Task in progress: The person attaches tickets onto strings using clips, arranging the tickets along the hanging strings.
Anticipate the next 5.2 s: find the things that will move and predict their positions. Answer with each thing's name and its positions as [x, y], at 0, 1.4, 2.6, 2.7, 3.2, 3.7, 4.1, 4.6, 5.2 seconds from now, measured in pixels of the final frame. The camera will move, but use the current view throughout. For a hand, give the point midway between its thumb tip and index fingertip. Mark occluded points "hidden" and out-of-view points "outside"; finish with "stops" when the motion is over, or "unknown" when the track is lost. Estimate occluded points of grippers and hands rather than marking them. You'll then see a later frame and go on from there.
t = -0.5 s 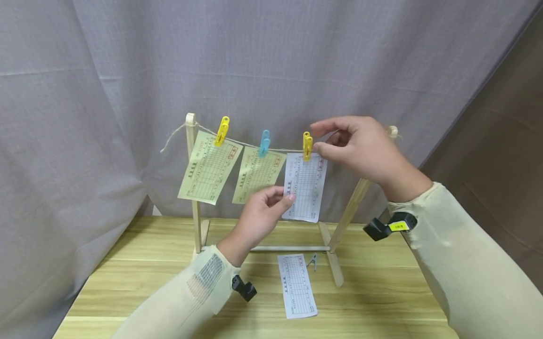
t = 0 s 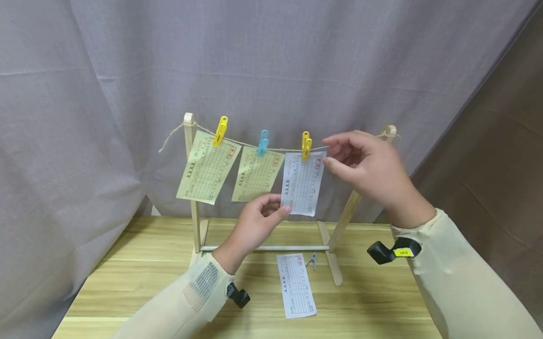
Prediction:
white paper ticket: [296, 285] [296, 283] [286, 283] [285, 284] [281, 287] [278, 291] [276, 289] [275, 289] [278, 275]
left hand: [298, 203] [290, 261] [288, 276] [288, 277] [283, 276] [284, 279] [281, 282] [280, 283] [284, 271]
right hand: [333, 153] [322, 250] [319, 264] [321, 265] [324, 266] [325, 268] [325, 265] [322, 259] [321, 252]

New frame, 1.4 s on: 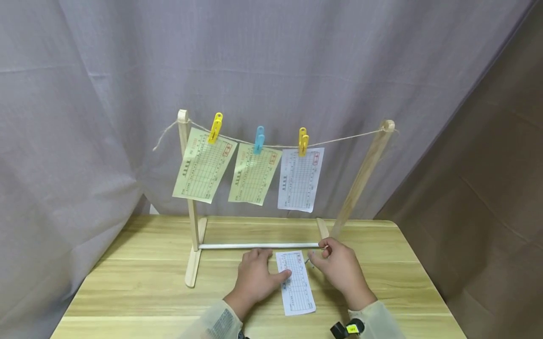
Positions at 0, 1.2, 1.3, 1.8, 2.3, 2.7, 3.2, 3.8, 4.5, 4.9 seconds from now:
white paper ticket: [295, 282] [285, 283] [284, 284] [280, 287] [277, 291] [275, 289] [274, 289] [277, 275] [288, 254] [297, 241]
gray clip: [310, 258] [313, 256] [314, 255] [312, 257] [311, 260] [311, 261] [311, 262] [312, 259] [323, 240] [334, 224]
left hand: [290, 260] [288, 276] [287, 277] [283, 276] [284, 279] [281, 282] [279, 283] [283, 271] [290, 253] [294, 242]
right hand: [322, 249] [319, 263] [321, 264] [325, 266] [325, 268] [325, 265] [323, 259] [321, 252] [334, 236] [344, 221]

